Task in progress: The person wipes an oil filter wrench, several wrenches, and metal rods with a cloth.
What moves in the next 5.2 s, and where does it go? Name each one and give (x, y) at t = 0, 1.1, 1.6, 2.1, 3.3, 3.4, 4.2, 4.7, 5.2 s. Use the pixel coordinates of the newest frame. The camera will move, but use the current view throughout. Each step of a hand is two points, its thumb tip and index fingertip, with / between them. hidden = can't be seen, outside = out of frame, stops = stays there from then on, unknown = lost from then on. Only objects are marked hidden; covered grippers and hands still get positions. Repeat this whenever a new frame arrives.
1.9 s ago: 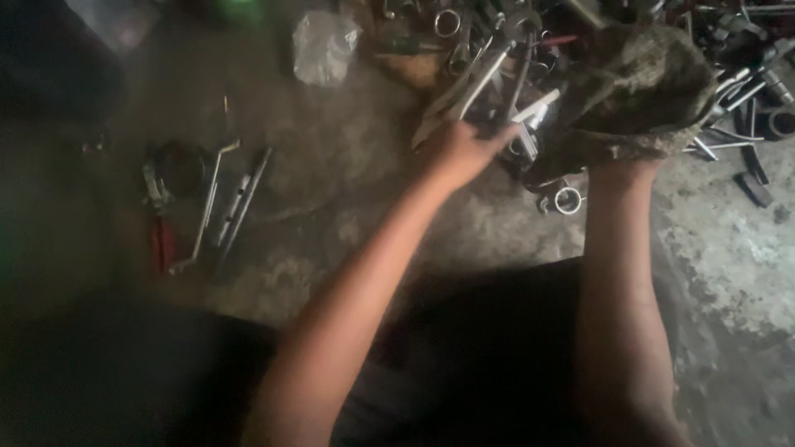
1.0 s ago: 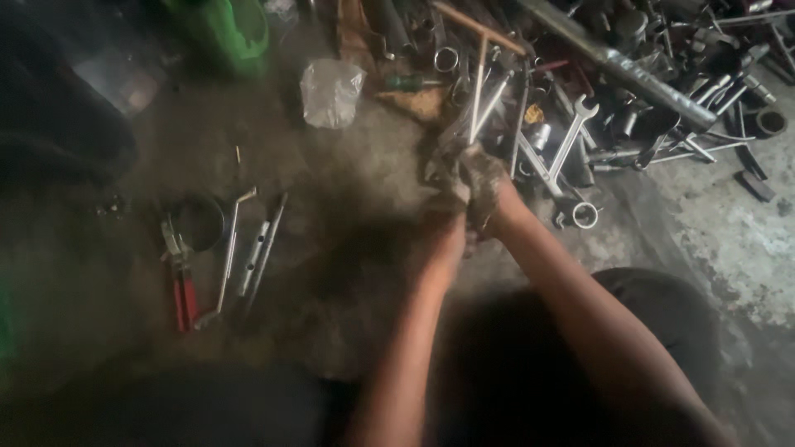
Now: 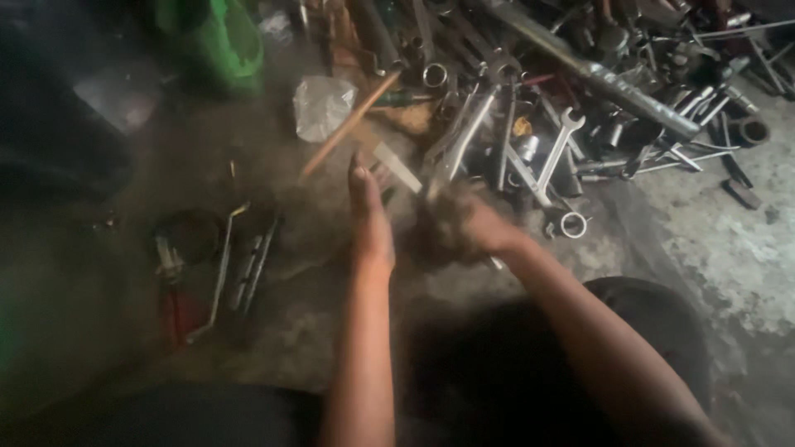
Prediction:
dirty cloth rag: (452, 221) (508, 185) (506, 184) (504, 193) (510, 176) (505, 177) (520, 165) (519, 170) (515, 160)
T-handle socket wrench with orange handle: (416, 186) (381, 167) (380, 174) (379, 177) (400, 181) (399, 183) (409, 174) (411, 168) (415, 160)
left hand: (367, 176)/(379, 163) (330, 174)/(313, 155) (321, 172)/(311, 178) (328, 175)/(324, 164) (337, 182)/(331, 177) (342, 183)/(334, 174) (344, 188)/(333, 176) (359, 178)/(340, 171) (364, 176)/(352, 161)
right hand: (439, 222)/(438, 204) (507, 154)/(498, 151) (497, 164)/(496, 149) (494, 150)/(482, 152) (510, 159)/(508, 148) (515, 154)/(510, 156) (512, 159)/(504, 157) (525, 137)/(520, 140) (521, 141)/(529, 121)

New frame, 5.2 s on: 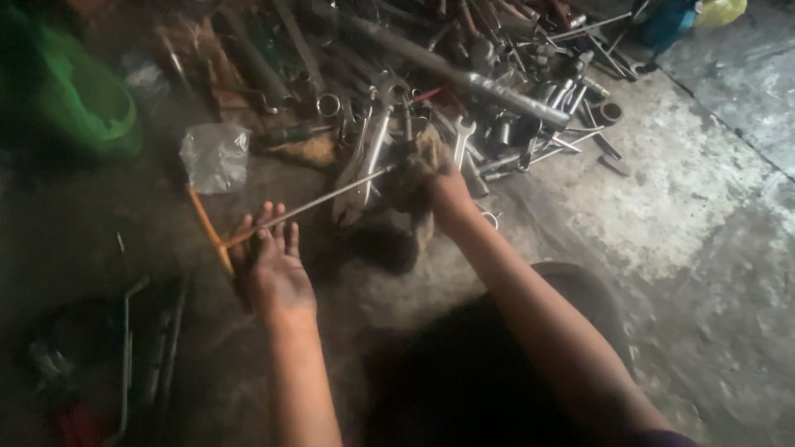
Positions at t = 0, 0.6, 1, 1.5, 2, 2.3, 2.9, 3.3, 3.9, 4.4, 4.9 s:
dirty cloth rag: (416, 180) (419, 181) (469, 130) (453, 138) (386, 185) (378, 198) (389, 204) (422, 173) (469, 147) (435, 160) (420, 172)
T-handle socket wrench with orange handle: (317, 201) (315, 210) (271, 207) (270, 205) (320, 244) (330, 232) (325, 228) (359, 208) (377, 211) (335, 210) (340, 212)
left hand: (264, 231)/(248, 217) (253, 228)/(245, 223) (207, 233)/(201, 225) (282, 206)/(255, 169) (339, 222)/(336, 208) (340, 224)/(339, 211) (334, 217)/(326, 206) (354, 227)/(359, 226) (370, 227)/(374, 222) (329, 220)/(320, 213) (331, 220)/(325, 214)
right hand: (417, 162)/(420, 142) (415, 150)/(414, 153) (460, 126)/(449, 111) (454, 144)/(449, 137) (397, 207)/(388, 188) (371, 214)/(365, 199) (381, 196)/(372, 180) (419, 141)/(414, 139) (503, 121)/(472, 116) (439, 131)/(414, 138) (407, 152)/(404, 149)

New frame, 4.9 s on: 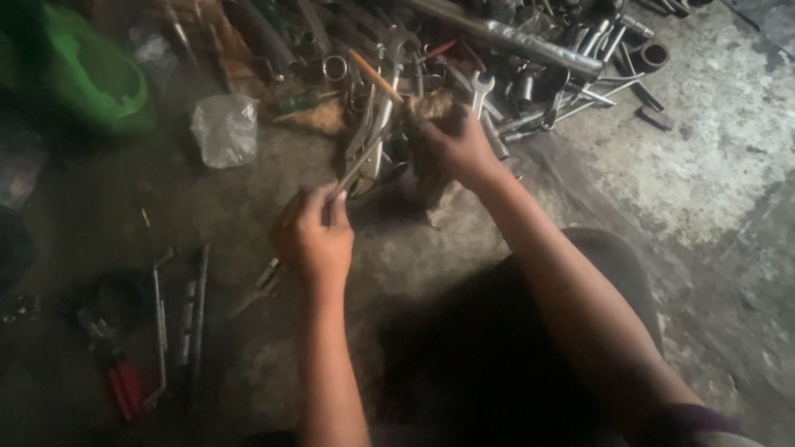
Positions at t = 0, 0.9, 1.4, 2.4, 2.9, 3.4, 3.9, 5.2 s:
dirty cloth rag: (431, 139) (469, 118) (468, 103) (512, 123) (600, 109) (593, 92) (587, 94) (582, 112)
T-handle socket wrench with orange handle: (344, 183) (209, 253) (181, 304) stops
long bent metal rod: (419, 79) (419, 79) (419, 79) (419, 79) (419, 79) (445, 64) outside (308, 79)
left hand: (338, 192)/(332, 185) (221, 248)/(216, 244) (287, 188)/(250, 161) (522, 189)/(539, 165) (434, 155)/(410, 131) (426, 119)/(424, 143) (335, 140)/(360, 166) (503, 176)/(532, 157)
right hand: (416, 118)/(414, 114) (462, 103)/(458, 98) (497, 80)/(466, 77) (484, 99)/(489, 88) (569, 57)/(581, 67) (582, 35)/(568, 59) (559, 49)/(564, 51) (542, 78)/(560, 83)

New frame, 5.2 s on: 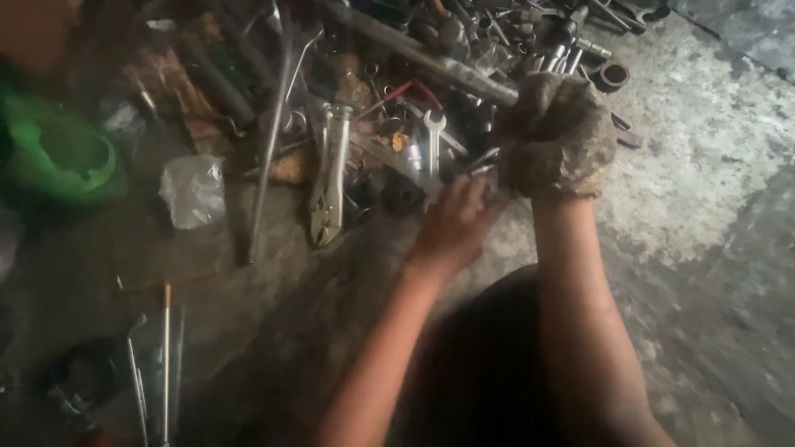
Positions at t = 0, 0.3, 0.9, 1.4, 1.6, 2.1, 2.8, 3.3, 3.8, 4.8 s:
dirty cloth rag: (555, 137) (530, 141) (388, 248) (414, 184) (363, 197) (371, 199) (381, 194) (409, 168) (476, 116) (371, 183)
large double-ended ring wrench: (397, 164) (274, 132) (389, 245) (387, 180) (367, 170) (361, 177) (368, 168) (394, 159) (457, 177) (367, 160)
left hand: (487, 207)/(512, 187) (248, 96)/(253, 85) (280, 206)/(289, 207) (346, 239)/(352, 230) (352, 245)/(356, 227) (364, 240)/(359, 224) (376, 236)/(368, 219) (399, 241)/(391, 228) (426, 268)/(424, 253) (373, 239)/(359, 221)
right hand: (511, 109)/(529, 112) (493, 106)/(495, 97) (359, 239)/(355, 220) (386, 213)/(370, 196) (366, 214)/(352, 196) (381, 224)/(371, 212) (379, 197)/(362, 191) (409, 168)/(399, 169) (487, 100)/(460, 95) (380, 187)/(372, 190)

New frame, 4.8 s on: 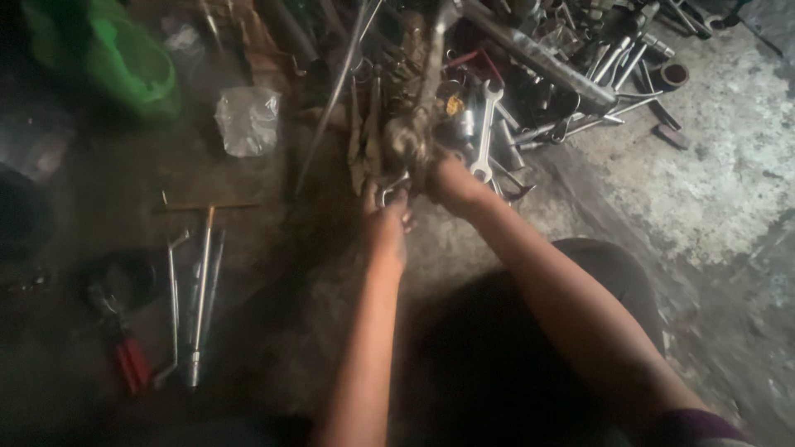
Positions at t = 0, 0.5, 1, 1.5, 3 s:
dirty cloth rag: (410, 139) (423, 142) (480, 103) (438, 175) (610, 47)
large double-ended ring wrench: (422, 106) (433, 108) (465, 132) (447, 107) (456, 124)
left hand: (405, 193)/(394, 173) (419, 195)/(418, 183) (422, 208)/(417, 197) (412, 200)/(407, 165) (340, 204)/(361, 205)
right hand: (419, 144)/(408, 147) (419, 150)/(408, 135) (477, 112)/(456, 113) (440, 162)/(433, 142) (620, 34)/(604, 23)

